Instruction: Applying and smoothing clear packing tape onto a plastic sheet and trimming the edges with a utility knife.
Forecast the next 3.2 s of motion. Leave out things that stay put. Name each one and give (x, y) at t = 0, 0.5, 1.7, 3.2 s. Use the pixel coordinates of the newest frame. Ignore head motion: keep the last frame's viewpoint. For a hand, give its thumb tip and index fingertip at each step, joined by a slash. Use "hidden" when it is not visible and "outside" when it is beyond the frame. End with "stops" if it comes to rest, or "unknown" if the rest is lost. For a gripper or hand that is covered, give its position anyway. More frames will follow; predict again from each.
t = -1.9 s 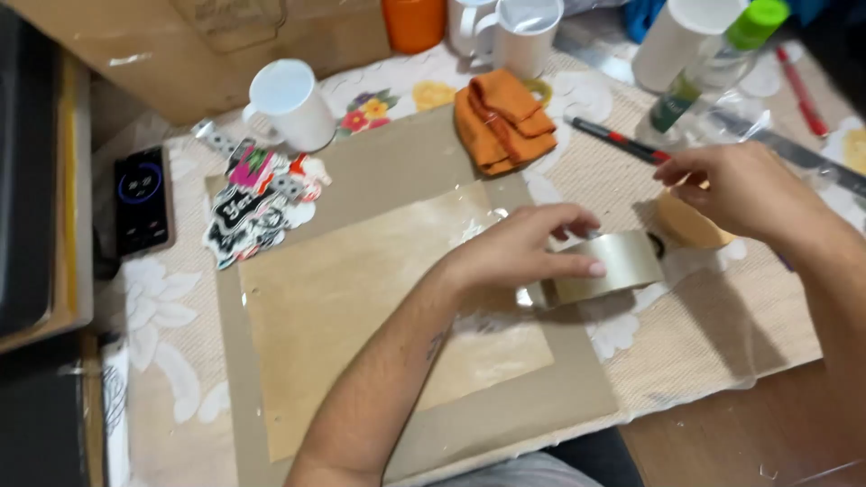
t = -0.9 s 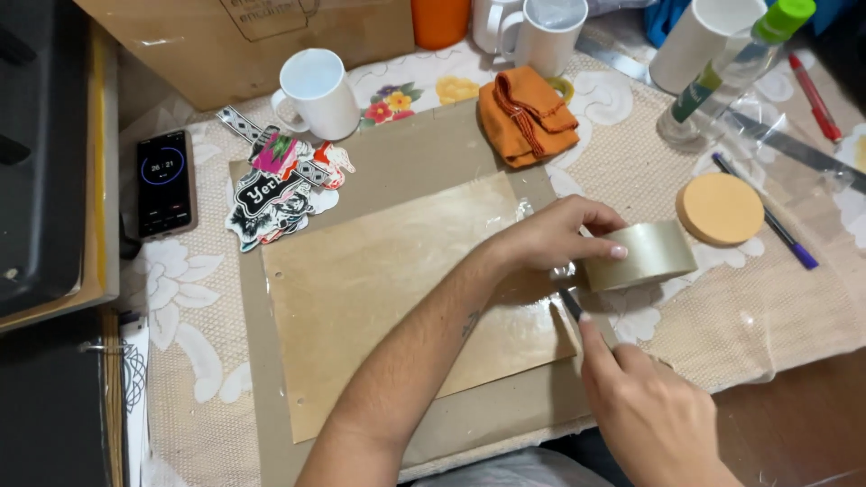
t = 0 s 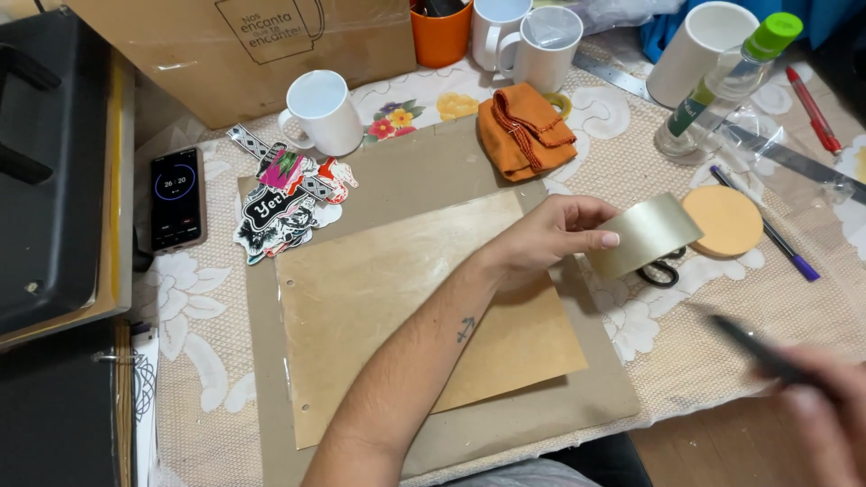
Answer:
roll of clear packing tape: (644, 237) (672, 256) (592, 301) (597, 318)
black and red utility knife: (765, 354) (785, 224) (677, 243) (654, 326)
left hand: (619, 240)/(635, 227) (609, 222)/(626, 187) (478, 329)/(500, 309) (246, 398)/(248, 387)
right hand: (797, 394)/(776, 350) (708, 289)/(699, 210) (661, 321)/(634, 233) (619, 343)/(615, 296)

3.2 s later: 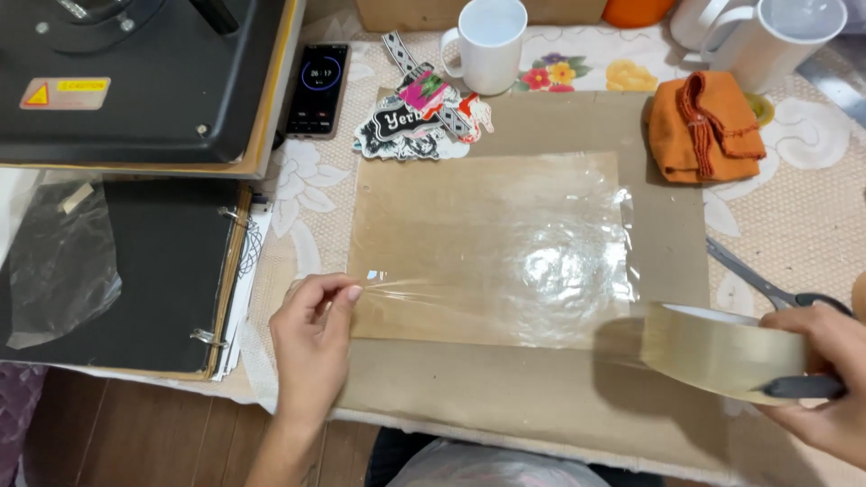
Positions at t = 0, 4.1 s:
roll of clear packing tape: (725, 352) (748, 387)
black and red utility knife: (807, 387) (849, 445)
left hand: (354, 289)/(358, 280) (401, 326)/(391, 301)
right hand: (742, 387)/(759, 338) (792, 446)/(789, 352)

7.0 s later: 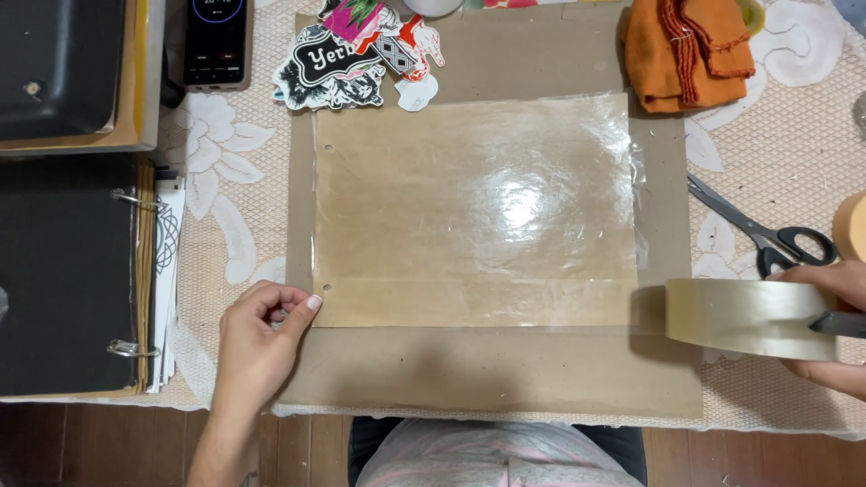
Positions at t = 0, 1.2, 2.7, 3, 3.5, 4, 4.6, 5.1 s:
roll of clear packing tape: (751, 319) (735, 308) (725, 303) (717, 304) (717, 304) (717, 304) (720, 292) (736, 285)
black and red utility knife: (839, 325) (798, 311) (773, 298) (550, 436) (559, 348) (611, 343) (810, 324) (830, 296)
left hand: (315, 301)/(311, 308) (323, 299)/(320, 307) (432, 374)/(400, 282) (433, 372)/(399, 279) (424, 368)/(391, 283) (426, 367)/(398, 286) stops
right hand: (792, 359)/(779, 281) (769, 348)/(757, 272) (743, 381)/(763, 230) (501, 426)/(468, 330) (516, 346)/(532, 258) (576, 342)/(589, 256) (742, 336)/(787, 235) (759, 313)/(783, 243)

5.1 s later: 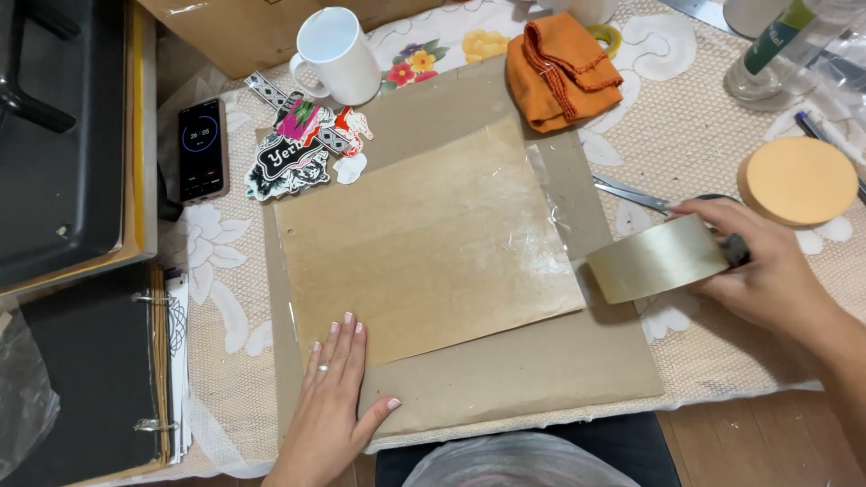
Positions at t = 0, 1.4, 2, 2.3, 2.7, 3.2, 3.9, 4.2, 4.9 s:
roll of clear packing tape: (656, 258) (668, 239) (681, 222) (708, 163) (718, 196) (617, 214) (356, 249) (306, 280) (594, 283)
black and red utility knife: (733, 249) (612, 284) (629, 327) outside outside (757, 186) (434, 217) (363, 273) (656, 285)
left hand: (397, 395)/(362, 325) (659, 236)/(664, 228) (666, 225)/(670, 215) (675, 165)/(705, 150) (693, 150)/(721, 159) (509, 221)/(517, 191) (305, 250)/(305, 229) (258, 276)/(257, 276) (292, 332)/(293, 334)
right hand: (685, 279)/(676, 212) (641, 373)/(626, 298) (643, 406)/(652, 337) (811, 321)/outside (771, 244)/(769, 141) (662, 231)/(677, 163) (387, 271)/(363, 215) (350, 296)/(319, 247) (641, 304)/(632, 249)

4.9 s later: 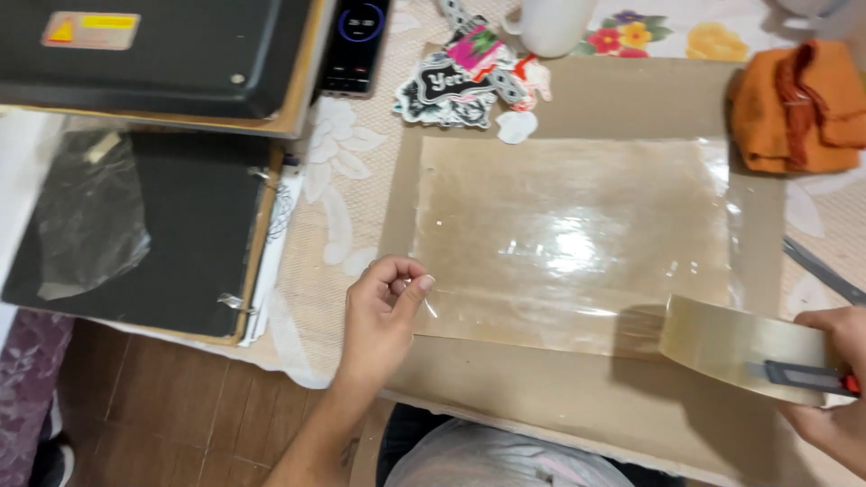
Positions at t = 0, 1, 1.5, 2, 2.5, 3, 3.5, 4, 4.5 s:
roll of clear packing tape: (741, 349) (798, 330) (776, 322) (830, 326) (830, 326) (830, 326) (830, 326) (848, 326) outside
black and red utility knife: (812, 379) (806, 357) (769, 349) (669, 350) (550, 351) (693, 350) outside outside outside
left hand: (424, 276)/(423, 277) (445, 286)/(435, 271) (453, 285)/(440, 255) (509, 358)/(475, 270) (500, 356)/(472, 269) (503, 359)/(475, 270) (617, 392)/(649, 306) (647, 404)/(682, 316) (699, 366)/(734, 325)
right hand: (780, 389)/(800, 332) (835, 360)/(800, 289) (819, 341)/(773, 279) unknown

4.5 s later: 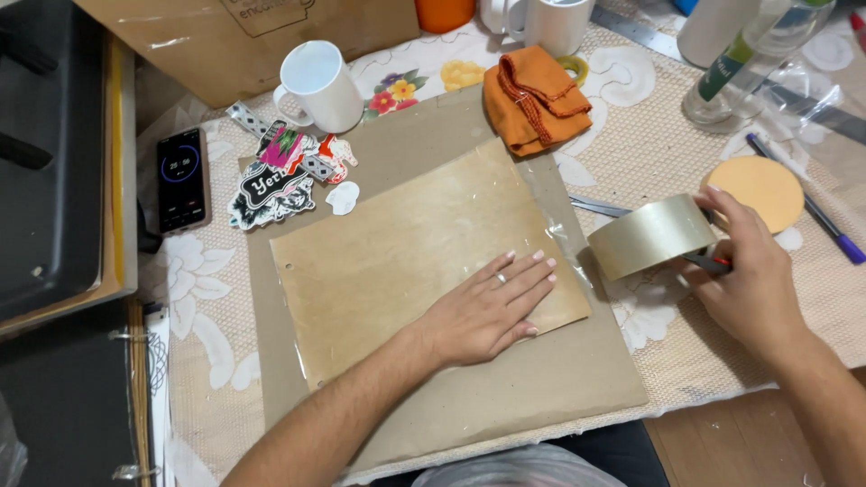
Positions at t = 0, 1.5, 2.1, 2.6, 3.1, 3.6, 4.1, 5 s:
roll of clear packing tape: (651, 235) (619, 251) (644, 160) (629, 194) stops
black and red utility knife: (708, 264) (649, 258) (707, 140) (643, 262) (547, 303) (431, 241) stops
left hand: (536, 329)/(550, 282) (534, 346)/(552, 282) (554, 362)/(553, 253) (448, 390)/(442, 316) (433, 406)/(417, 323) (452, 420)/(441, 323) (350, 434)/(270, 379) (367, 308)/(311, 267)
right hand: (688, 271)/(714, 193) (641, 295)/(637, 201) (663, 186)/(689, 138) (619, 280)/(628, 221) (585, 298)/(575, 262) (438, 254)/(432, 219) (446, 256)/(430, 231) (444, 258)/(431, 232)

